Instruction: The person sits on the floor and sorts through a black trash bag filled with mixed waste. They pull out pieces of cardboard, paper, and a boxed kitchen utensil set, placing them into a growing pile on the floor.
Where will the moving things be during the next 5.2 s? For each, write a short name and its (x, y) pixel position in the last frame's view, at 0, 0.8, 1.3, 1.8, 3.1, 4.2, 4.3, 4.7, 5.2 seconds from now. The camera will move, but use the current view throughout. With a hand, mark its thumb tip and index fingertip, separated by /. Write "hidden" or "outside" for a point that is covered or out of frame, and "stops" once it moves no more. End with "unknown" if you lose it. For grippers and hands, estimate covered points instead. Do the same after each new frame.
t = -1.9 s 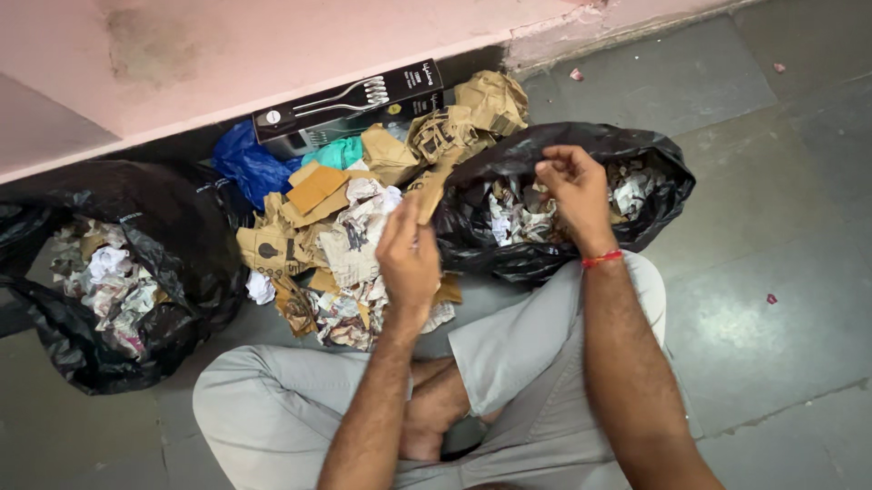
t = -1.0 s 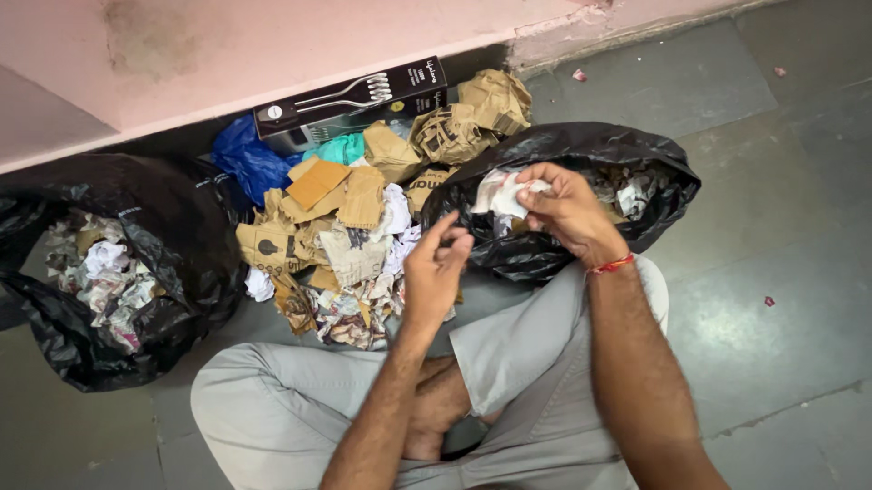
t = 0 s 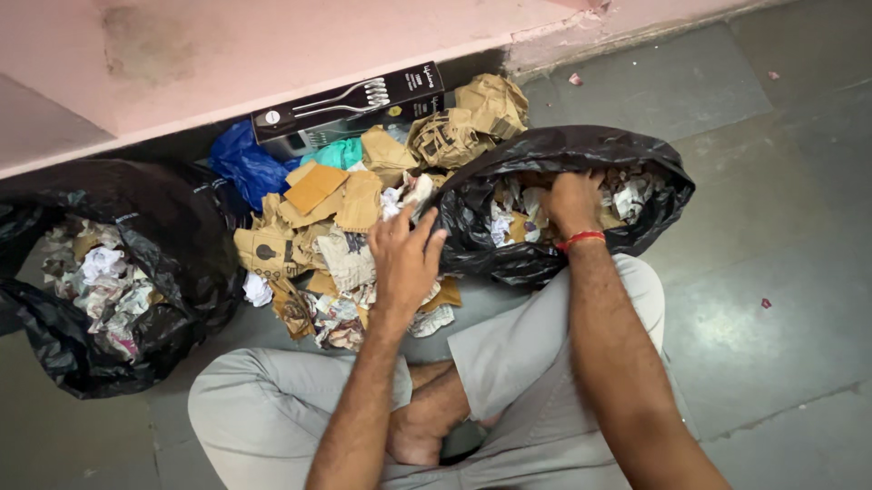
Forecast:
black trash bag: (561, 204) (561, 190) (538, 199) (557, 204) (557, 197) stops
torn orange-brown cardboard scrap: hidden hidden hidden hidden (469, 217) (360, 192) stops
large orange cardboard rectangle: hidden hidden hidden hidden hidden hidden hidden (513, 210) (527, 181)
left hand: (444, 235)/(434, 214) (510, 163)/(490, 128) (548, 275)/(540, 247) (530, 279)/(519, 255) (474, 229)/(475, 222) (423, 276)/(417, 259) (425, 279)/(421, 263) (431, 281)/(432, 267) (500, 245)/(480, 215)
right hand: (543, 195)/(567, 176) (568, 181)/(597, 174) (567, 183)/(579, 179) (561, 181)/(588, 165) (486, 222)/(479, 216) (512, 236)/(521, 234) (508, 237)/(519, 234) (538, 213)/(547, 204) (570, 177)/(561, 180)

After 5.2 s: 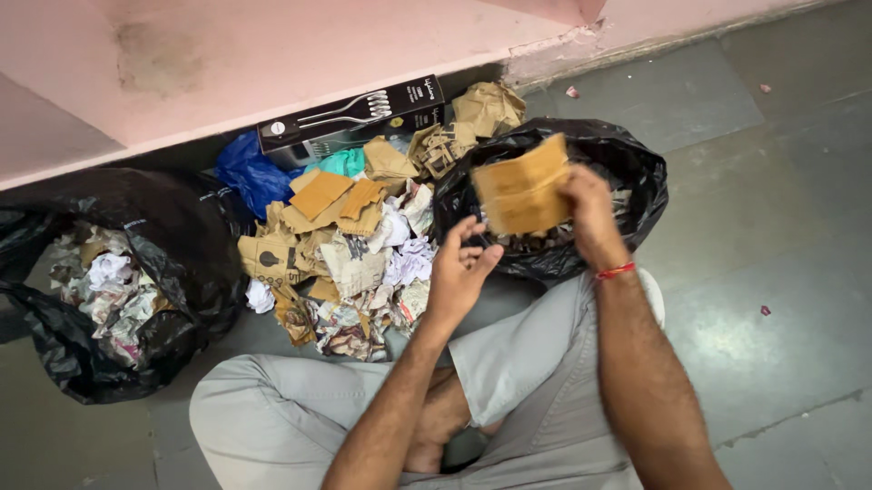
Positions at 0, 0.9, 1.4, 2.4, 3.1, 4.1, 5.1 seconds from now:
large orange cardboard rectangle: (522, 186) (368, 190) (366, 175) stops
small folded tan cardboard piece: hidden hidden hidden hidden (534, 216) (347, 190) (345, 189)
left hand: (497, 249)/(476, 220) (368, 219)/(366, 192) (377, 237)/(379, 206) (481, 291)/(485, 286) (482, 273)/(469, 237) (364, 233)/(355, 205) (408, 285)/(408, 269)
right hand: (564, 184)/(555, 186) (541, 296)/(533, 291) (507, 286)/(505, 286) (497, 249)/(505, 245) (552, 196)/(547, 205) (516, 255)/(512, 250) (547, 238)/(549, 230)

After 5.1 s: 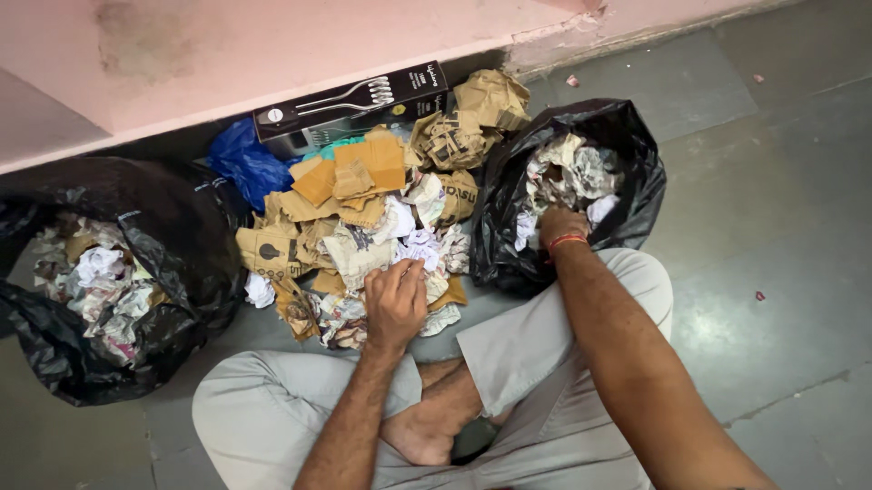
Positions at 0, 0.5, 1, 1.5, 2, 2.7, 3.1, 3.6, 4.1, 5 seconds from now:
crumpled purple printed paper: hidden hidden (548, 222) (487, 230) (427, 266) (440, 268) stops
crumpled green paper: hidden hidden hidden hidden hidden hidden hidden (496, 241) (357, 230) (377, 230)
left hand: (420, 277)/(420, 260) (420, 276)/(422, 261) (436, 274)/(436, 262) (494, 230)/(484, 208) (434, 284)/(407, 231) (434, 276)/(421, 250) (438, 274)/(426, 250) (499, 246)/(488, 218) (383, 249)/(362, 224) (494, 245)/(458, 202)
right hand: (550, 228)/(551, 220) (557, 248)/(555, 237) (558, 202)/(554, 196) (511, 220)/(504, 212) (557, 233)/(552, 223) (540, 239)/(543, 229) (551, 232)/(556, 223) (498, 230)/(495, 221) (530, 244)/(521, 226) (518, 214)/(512, 208)

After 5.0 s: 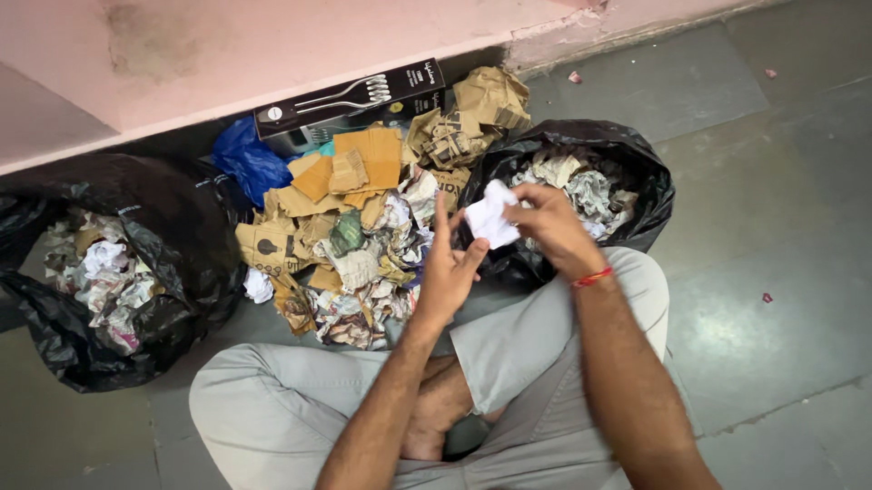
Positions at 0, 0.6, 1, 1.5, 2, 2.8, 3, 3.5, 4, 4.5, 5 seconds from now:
crumpled white paper ball: (492, 215) (346, 225) (340, 236) (307, 312) stops
large crumpled newspaper piece: hidden hidden hidden hidden (558, 202) (424, 190) (425, 185) (416, 209) stops
ragged orange cardboard piece: hidden hidden hidden hidden hidden hidden hidden (549, 203) (504, 197) (387, 192) (385, 193)
left hand: (482, 242)/(447, 198) (346, 235)/(345, 224) (365, 250)/(352, 227) (359, 247)/(315, 229) (457, 264)/(431, 240) (435, 176)/(420, 193) (443, 205)/(419, 183) (458, 218)/(442, 175) (503, 212)/(505, 217) (385, 220)/(389, 194) (415, 257)/(416, 239)
right hand: (510, 211)/(504, 204) (554, 174)/(549, 167) (528, 215)/(542, 205) (573, 201)/(589, 167) (603, 184)/(602, 182) (512, 207)/(512, 196) (585, 182)/(583, 177) (559, 194)/(576, 193) (528, 199)/(528, 207) (546, 216)/(537, 213) (512, 256)/(515, 247)

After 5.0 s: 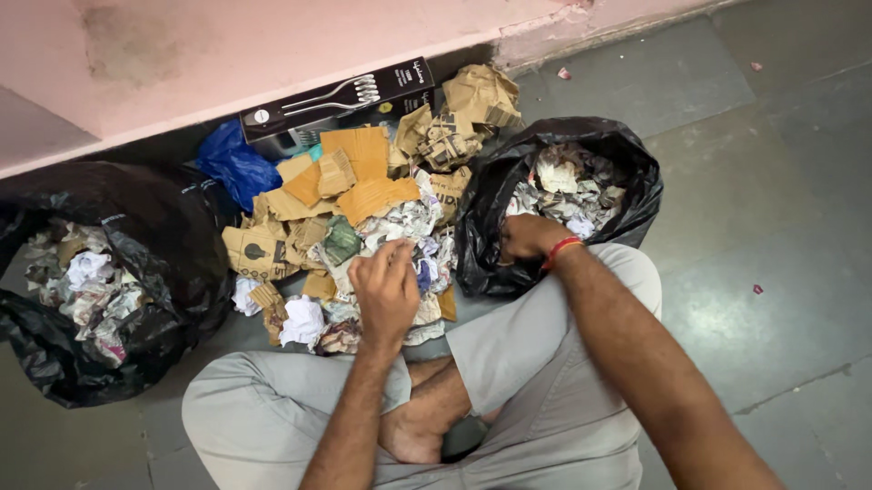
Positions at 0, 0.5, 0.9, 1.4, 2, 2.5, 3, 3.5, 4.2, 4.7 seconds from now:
tiny cardboard scrap: hidden (486, 222) (360, 221) (361, 230) (361, 230) (361, 230) hidden hidden hidden hidden
square cardboard piece: hidden hidden hidden hidden (542, 222) (485, 209) (356, 219) stops
crumpled newspaper wad: (556, 176) (556, 176) (556, 176) (551, 163) (541, 185) (512, 188) (502, 183) (412, 248) (364, 269) (364, 269)
left hand: (410, 261)/(411, 242) (485, 234)/(483, 221) (362, 249)/(357, 218) (368, 264)/(368, 238) (398, 260)/(400, 241) (486, 225)/(489, 231) (354, 265)/(336, 223) (404, 253)/(404, 234) (380, 262)/(361, 242) (416, 270)/(411, 257)
right hand: (507, 256)/(510, 247) (508, 223)/(499, 218) (514, 206)/(507, 190) (522, 209)/(527, 188) (550, 206)/(552, 192) (512, 201)/(508, 181) (508, 180)/(504, 175) (434, 266)/(421, 243) (553, 169)/(569, 175) (583, 173)/(592, 165)

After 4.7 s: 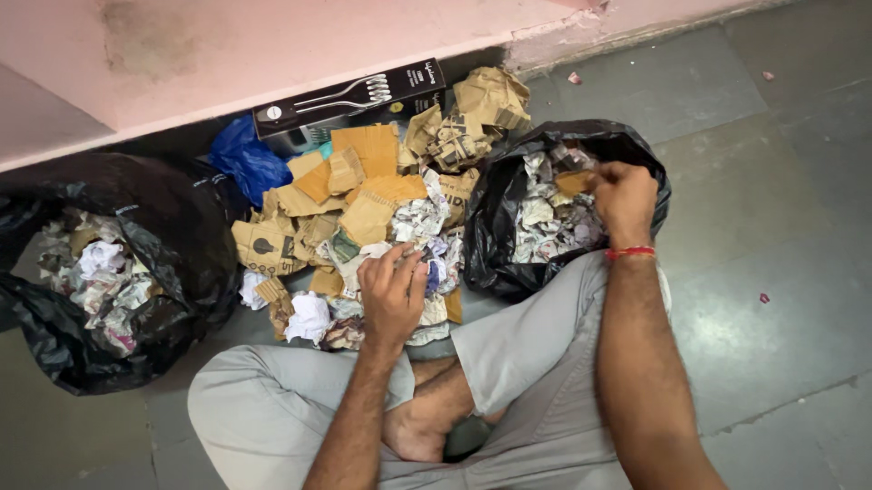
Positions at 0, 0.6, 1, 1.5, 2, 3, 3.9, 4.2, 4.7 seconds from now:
narrow cardboard strip: (575, 181) (569, 167) (467, 245) (347, 244) stops
small crumpled newspaper scrap: hidden hidden hidden hidden hidden (441, 262) (368, 248) stops
yellow printed paper scrap: hidden hidden hidden hidden (531, 205) (531, 205) (531, 205) (533, 183) (552, 172)
left hand: (422, 269)/(417, 255) (467, 273)/(466, 262) (462, 261)/(449, 238) (359, 271)/(359, 248) (373, 269)/(373, 253) (436, 276)/(430, 259) (387, 263)/(375, 245) (465, 260)/(463, 240) (449, 217)/(453, 212)
right hand: (590, 176)/(599, 168) (590, 169)/(599, 168) (494, 229)/(491, 228) (530, 182)/(543, 170) (548, 185)/(574, 170) (440, 272)/(433, 260) (536, 207)/(539, 197) (538, 187)/(546, 181) (566, 169)/(564, 166)

